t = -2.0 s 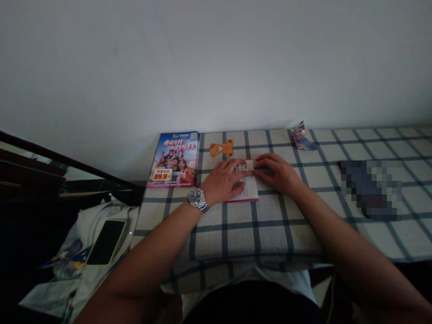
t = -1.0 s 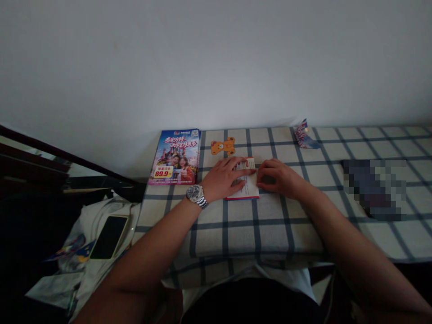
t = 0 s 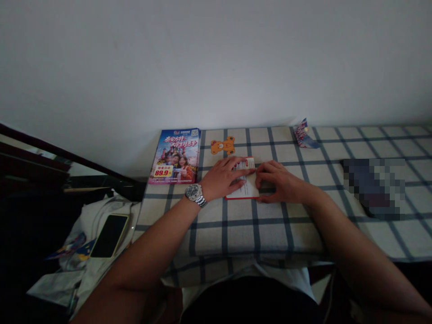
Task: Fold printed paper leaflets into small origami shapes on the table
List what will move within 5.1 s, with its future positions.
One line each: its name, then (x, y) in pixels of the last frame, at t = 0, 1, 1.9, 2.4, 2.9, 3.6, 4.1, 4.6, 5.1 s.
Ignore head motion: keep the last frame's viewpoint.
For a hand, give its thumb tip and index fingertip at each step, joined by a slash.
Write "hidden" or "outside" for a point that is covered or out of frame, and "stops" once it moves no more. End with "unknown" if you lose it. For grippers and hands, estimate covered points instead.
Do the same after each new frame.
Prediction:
right hand: (260, 199)/(261, 190) (260, 185)/(259, 185) (257, 166)/(257, 167) (255, 156)/(255, 157) (257, 161)/(257, 162) (258, 178)/(254, 172) (260, 194)/(253, 172) (261, 192)/(253, 172) (259, 178)/(251, 172)

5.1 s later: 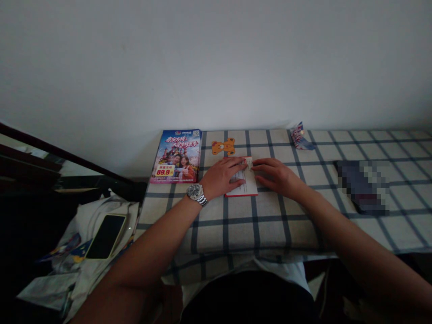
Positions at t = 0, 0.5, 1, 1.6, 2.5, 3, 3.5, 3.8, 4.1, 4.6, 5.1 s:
red and white printed leaflet: (241, 176) (241, 173) (241, 172) (241, 167) (243, 171) (242, 170) (242, 170) (240, 173) (240, 174) (241, 175) (246, 176)
left hand: (244, 182)/(248, 166) (246, 185)/(247, 176) (244, 193)/(244, 182) (244, 180)/(243, 180) (241, 177)/(241, 170) (240, 172)/(243, 166) (239, 172)/(242, 160) (239, 174)/(241, 160) (240, 174)/(243, 160) (240, 171)/(243, 168) (241, 171)/(245, 165)
right hand: (258, 178)/(251, 171) (257, 175)/(251, 169) (256, 176)/(251, 169) (256, 186)/(253, 180) (258, 174)/(256, 174) (255, 174)/(257, 173) (253, 172)/(251, 162) (252, 175)/(250, 160) (252, 176)/(250, 162) (254, 176)/(254, 166) (258, 166)/(256, 166)

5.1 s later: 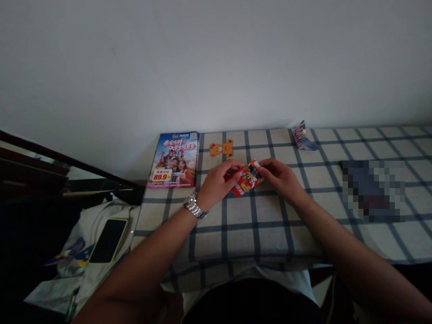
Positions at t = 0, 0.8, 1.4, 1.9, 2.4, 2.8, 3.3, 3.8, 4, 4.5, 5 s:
red and white printed leaflet: (246, 179) (248, 189) (252, 194) (248, 188) stops
right hand: (258, 169)/(256, 168) (256, 174)/(255, 175) (255, 176)/(256, 177) (260, 171)/(256, 174) (260, 171)/(258, 175) (262, 170)/(260, 176) (261, 171)/(259, 175) (261, 172)/(258, 175) (261, 172)/(258, 175) (260, 172)/(258, 176) (260, 170)/(255, 175)

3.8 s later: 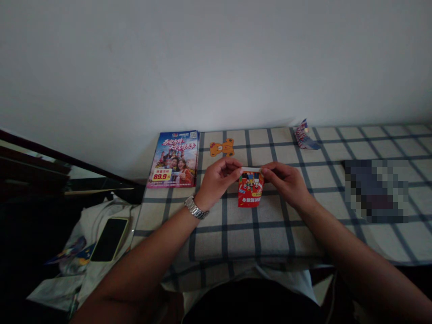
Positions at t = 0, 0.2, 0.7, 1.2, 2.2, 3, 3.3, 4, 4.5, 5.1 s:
red and white printed leaflet: (250, 188) (250, 187) (250, 189) (250, 186) (255, 188) (255, 186) (256, 186) (257, 199) (253, 194) (252, 190)
left hand: (245, 172)/(241, 167) (244, 171)/(240, 168) (245, 171)/(239, 170) (243, 169)/(238, 169) (244, 171)/(239, 170) (246, 173)/(242, 175) (247, 174)/(244, 176) (252, 180)/(247, 185) (248, 175)/(245, 180) (247, 173)/(243, 178)
right hand: (262, 171)/(259, 175) (262, 171)/(259, 174) (261, 172)/(258, 176) (261, 170)/(255, 175) (261, 173)/(262, 181) (259, 175)/(255, 178) (260, 173)/(257, 181) (254, 185)/(254, 192) (255, 181)/(254, 191) (256, 181)/(255, 189)

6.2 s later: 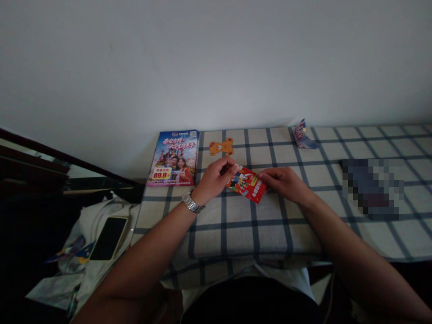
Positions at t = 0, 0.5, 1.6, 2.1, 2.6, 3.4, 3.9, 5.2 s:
red and white printed leaflet: (247, 184) (248, 183) (249, 173) (248, 174) (250, 170) (252, 168) (252, 168) (258, 164)
left hand: (242, 167)/(237, 172) (242, 168)/(239, 170) (242, 169)/(240, 170) (243, 170)/(242, 170) (243, 170)/(242, 161) stops
right hand: (258, 176)/(253, 184) (258, 176)/(253, 182) (267, 168)/(262, 177) (263, 168)/(262, 179) (267, 163)/(264, 177) (262, 170)/(260, 181) (267, 164)/(261, 181) (261, 174)/(260, 176)

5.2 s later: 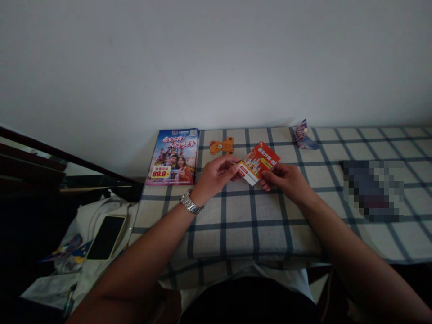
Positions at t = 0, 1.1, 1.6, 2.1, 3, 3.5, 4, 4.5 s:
red and white printed leaflet: (259, 164) (260, 165) (260, 166) (256, 166) (255, 166) (252, 164) (244, 163) (245, 171)
left hand: (242, 169)/(240, 163) (246, 173)/(244, 167) (247, 175)/(242, 178) (246, 175)/(241, 178) (244, 173)/(241, 174) (240, 169)/(237, 162) (237, 168)/(234, 161) (237, 171)/(233, 168)
right hand: (262, 174)/(261, 176) (254, 181)/(255, 191) (256, 179)/(255, 193) (264, 171)/(259, 182) (274, 161)/(273, 170) (269, 161)/(268, 167) (263, 167)/(265, 154) (252, 181)/(247, 166)

